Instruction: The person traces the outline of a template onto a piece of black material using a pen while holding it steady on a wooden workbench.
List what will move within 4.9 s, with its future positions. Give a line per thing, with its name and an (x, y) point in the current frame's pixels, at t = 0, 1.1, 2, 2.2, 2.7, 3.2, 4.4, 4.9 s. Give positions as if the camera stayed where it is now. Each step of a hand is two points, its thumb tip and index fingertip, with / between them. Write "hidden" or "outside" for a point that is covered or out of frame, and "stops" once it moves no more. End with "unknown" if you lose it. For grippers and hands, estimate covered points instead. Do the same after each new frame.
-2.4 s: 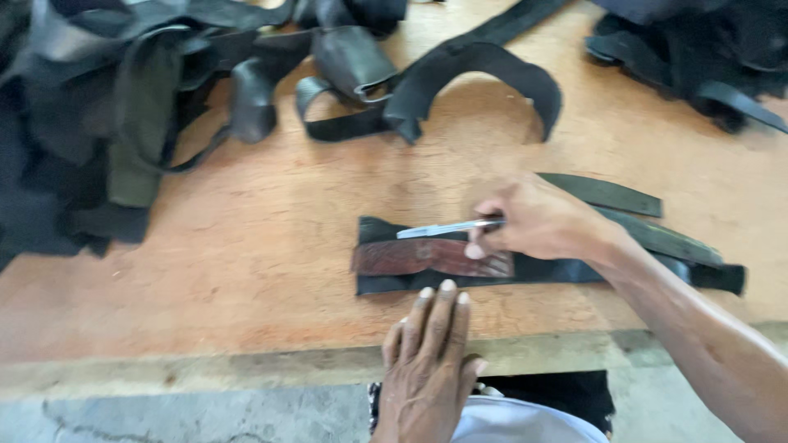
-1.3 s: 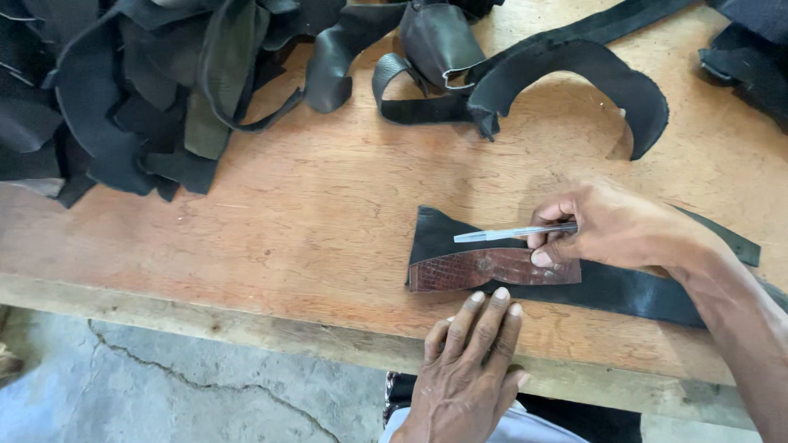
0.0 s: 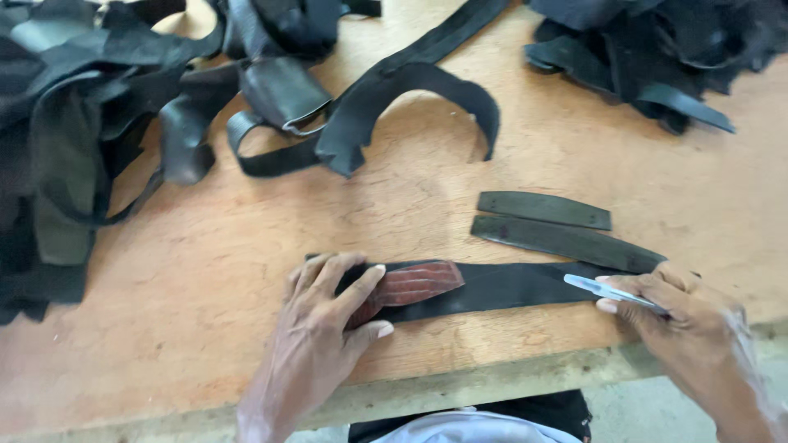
clear ballpoint pen: (616, 294) (610, 184) (456, 283) (511, 248) (501, 290) (488, 293) (485, 301) (492, 286)
reddish-brown leather template: (392, 287) (358, 206) stops
short olive-green template: (544, 208) (533, 235) (413, 330) (416, 328) (411, 328) (401, 333) (394, 337) (407, 327)
left hand: (389, 331)/(377, 266) (313, 315)/(294, 278) (444, 403)/(413, 349) (444, 405)/(414, 352) (448, 401)/(419, 347) (348, 353)/(357, 333) (349, 364)/(369, 343) (483, 405)/(450, 324)
right hand: (610, 310)/(611, 278) (592, 228)/(595, 222) (465, 313)/(473, 286) (507, 288)/(510, 277) (482, 319)/(490, 299) (471, 322)/(484, 301) (470, 319)/(473, 291) (492, 306)/(495, 284)

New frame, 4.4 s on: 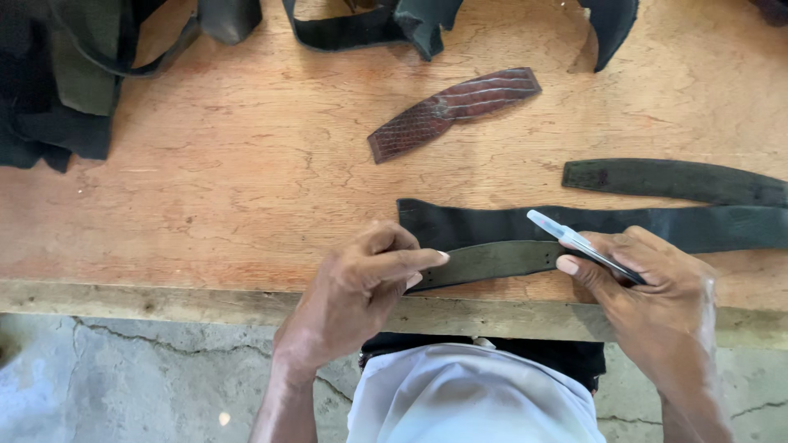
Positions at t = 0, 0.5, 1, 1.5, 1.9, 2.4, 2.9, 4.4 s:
clear ballpoint pen: (586, 247) (597, 232) (666, 182) (435, 244) (444, 223) (473, 237) (615, 226) (514, 320)
short olive-green template: (486, 261) (492, 254) (493, 252) (549, 239) (532, 243) (510, 248) (487, 254) (517, 262)
left hand: (416, 279)/(447, 262) (548, 353)/(540, 263) (505, 325)/(536, 268) (519, 335)/(535, 277) (530, 347)/(544, 292) (528, 342)/(543, 276) (543, 350)/(541, 258) (471, 264)/(541, 249)
right hand: (562, 263)/(573, 233) (593, 255)/(601, 231) (556, 228)/(542, 223) (409, 282)/(410, 264) (417, 263)/(412, 250) (437, 259)/(419, 247) (557, 242)/(533, 217) (452, 304)/(438, 293)

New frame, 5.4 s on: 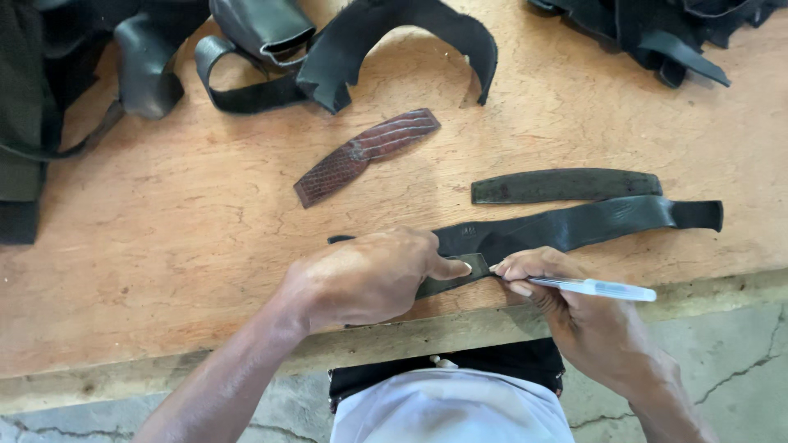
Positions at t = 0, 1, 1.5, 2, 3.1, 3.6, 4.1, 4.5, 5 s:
clear ballpoint pen: (575, 285) (594, 140) (629, 157) (638, 146) outside (279, 76) (291, 61) (279, 26) (382, 56)
short olive-green template: (437, 277) (558, 166) (563, 167) (562, 168) (535, 175) stops
long tapered black leather strip: (536, 233) (542, 238) (547, 256) outside hidden hidden hidden hidden hidden
wide jagged black leather piece: hidden hidden hidden hidden hidden hidden hidden outside (464, 50)
bunch of black leather scraps: hidden outside outside outside outside outside outside outside (421, 16)
left hand: (399, 273)/(468, 262) (429, 287)/(415, 212) (415, 284)/(469, 240) unknown
right hand: (527, 287)/(513, 273) (597, 168)/(603, 162) (622, 173)/(628, 161) (619, 172)/(627, 157) (316, 15)/outside outside unknown

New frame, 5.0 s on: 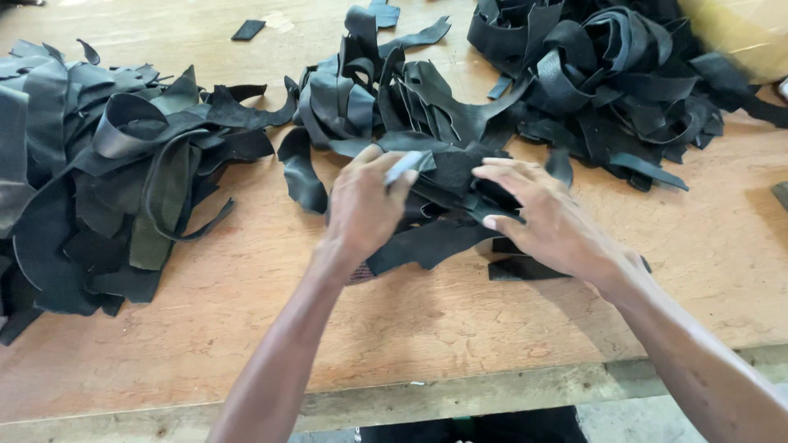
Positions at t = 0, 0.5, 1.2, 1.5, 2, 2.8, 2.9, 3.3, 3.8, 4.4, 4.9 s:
clear ballpoint pen: (396, 175) (369, 160) (381, 289) (388, 318) (416, 328) (475, 338) (481, 331) (470, 315) (470, 299) stops
short olive-green template: (507, 245) (507, 245) (507, 245) (507, 245) (507, 245) (507, 245) (507, 245) (507, 245) (540, 263) stops
wide jagged black leather piece: (449, 170) (438, 162) (498, 304) (469, 341) (485, 340) (458, 339) (468, 344) (456, 345) (458, 344) (510, 333) (457, 330)
left hand: (412, 171)/(410, 153) (398, 150)/(396, 128) (429, 320)/(422, 316) (414, 344)/(400, 303) (447, 316)/(466, 324) (486, 346)/(481, 341) (487, 342)/(476, 340) (502, 328)/(506, 281) (557, 415)/(537, 335) (553, 367)/(535, 294) (374, 312)/(332, 288)
right hand: (485, 224)/(477, 171) (461, 189)/(467, 141) (568, 278)/(544, 255) (547, 346)/(554, 313) (521, 372)/(523, 298) (541, 341)/(538, 329) (553, 347)/(553, 329) (551, 344)/(554, 303) (582, 286)/(577, 257) (601, 353)/(600, 298) (543, 359)/(541, 346)

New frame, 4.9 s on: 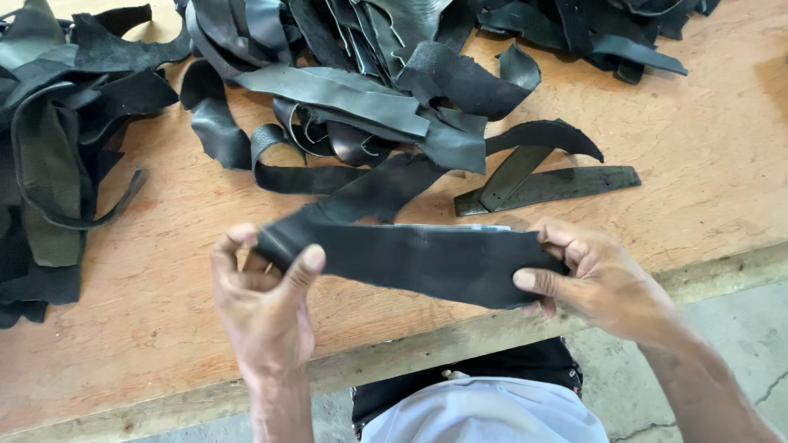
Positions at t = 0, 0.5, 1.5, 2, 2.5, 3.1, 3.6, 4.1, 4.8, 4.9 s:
reddish-brown leather template: (276, 227) (276, 227) (276, 227) (276, 227) (276, 227) (322, 185) (485, 196) (467, 251) (456, 267) (441, 272)
wide jagged black leather piece: (419, 258) (417, 281) (406, 280) stops
bunch of black leather scraps: (363, 52) (363, 52) (363, 52) (347, 46) (332, 35) (363, 62) stops
arch-shaped black leather scrap: (425, 170) (425, 170) (425, 170) (401, 147) (409, 123) (432, 118) stops
left hand: (313, 250)/(262, 227) (331, 313)/(307, 293) (491, 343)/(472, 265) (486, 337)/(470, 268) (480, 331)/(468, 267) (476, 333)/(465, 272) (466, 329)/(457, 277) (352, 342)/(332, 303) (320, 338)/(293, 294) (311, 335)/(273, 286)
right hand: (518, 278)/(518, 264) (518, 263)/(532, 249) (595, 195)/(608, 161) (437, 178)/(392, 157) (349, 115)/(346, 91) (388, 175)/(386, 144) (548, 212)/(534, 207) (526, 263)/(516, 247) (506, 264)/(494, 248) (501, 270)/(491, 253)

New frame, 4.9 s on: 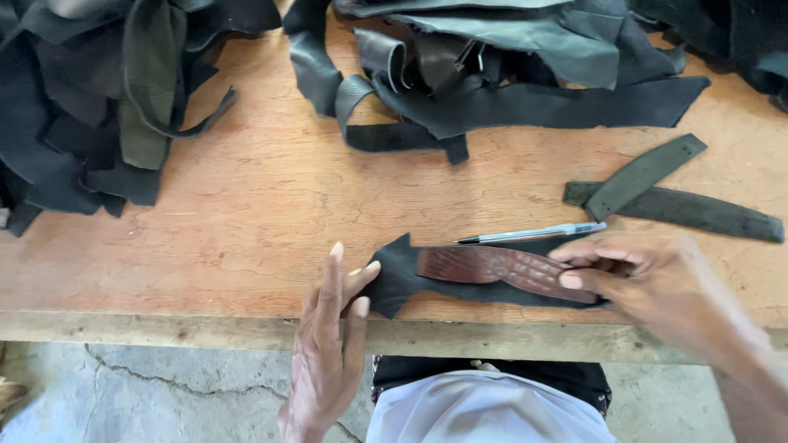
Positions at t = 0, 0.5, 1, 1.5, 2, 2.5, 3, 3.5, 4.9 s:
reddish-brown leather template: (505, 267) (457, 223) (486, 134) stops
long dark green template: (676, 207) (676, 207) (671, 201) (758, 217) (691, 223) (467, 256) (456, 270) (464, 273) (474, 278)
left hand: (364, 301)/(337, 245) (385, 305)/(383, 262) (392, 306)/(400, 271) (386, 304)/(393, 267) (391, 309)/(391, 274) (387, 309)/(375, 282) (416, 331)/(411, 296) (395, 331)/(400, 295) (402, 336)/(396, 292)
right hand: (570, 279)/(561, 258) (524, 230)/(510, 216) (714, 232)/(749, 188) (754, 206)/(749, 194) (594, 188)/(576, 170) (533, 258)/(510, 216) (528, 287)/(518, 252) (557, 305)/(573, 276) (581, 323)/(583, 299)

